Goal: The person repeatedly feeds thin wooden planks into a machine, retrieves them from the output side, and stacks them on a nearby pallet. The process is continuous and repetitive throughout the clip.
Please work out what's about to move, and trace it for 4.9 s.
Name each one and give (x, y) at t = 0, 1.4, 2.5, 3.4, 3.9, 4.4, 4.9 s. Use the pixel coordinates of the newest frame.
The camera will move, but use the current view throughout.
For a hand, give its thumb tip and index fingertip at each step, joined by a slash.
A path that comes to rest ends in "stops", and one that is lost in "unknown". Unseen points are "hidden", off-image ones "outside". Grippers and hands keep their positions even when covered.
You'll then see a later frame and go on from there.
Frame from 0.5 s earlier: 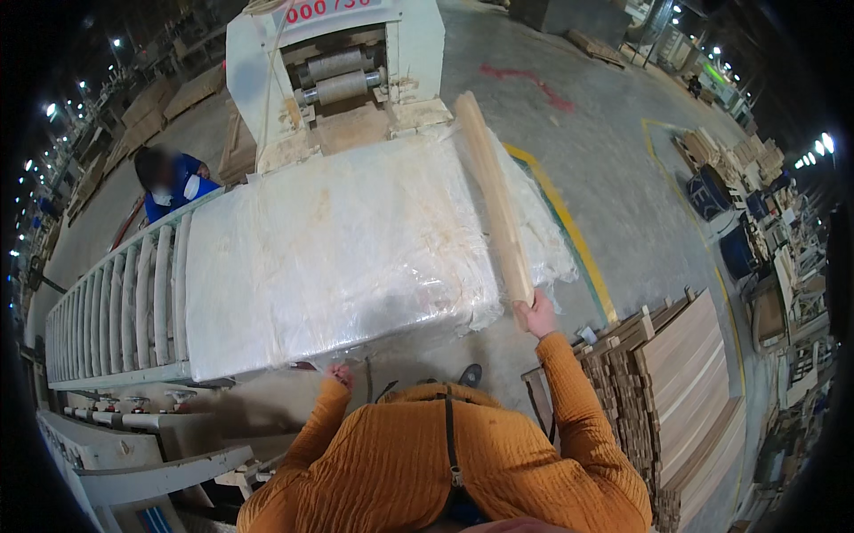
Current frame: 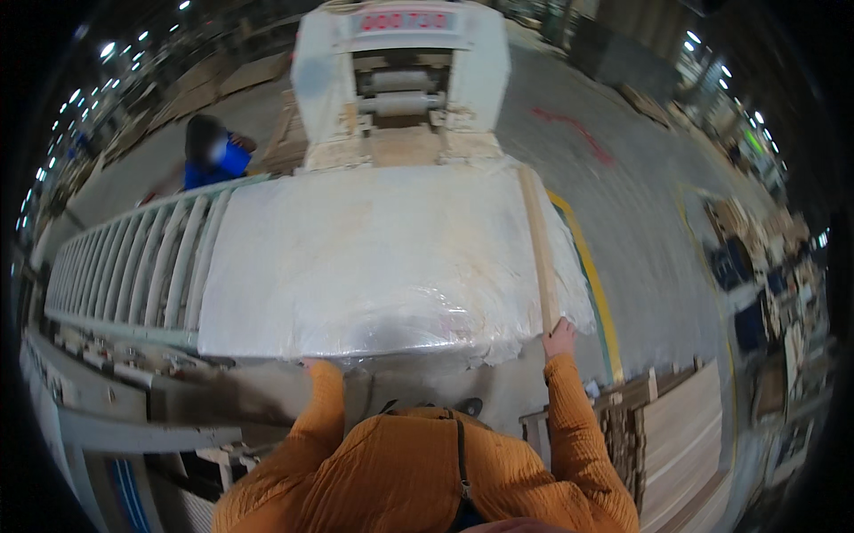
left hand: (300, 345)/(315, 343) (316, 347)/(326, 361) stops

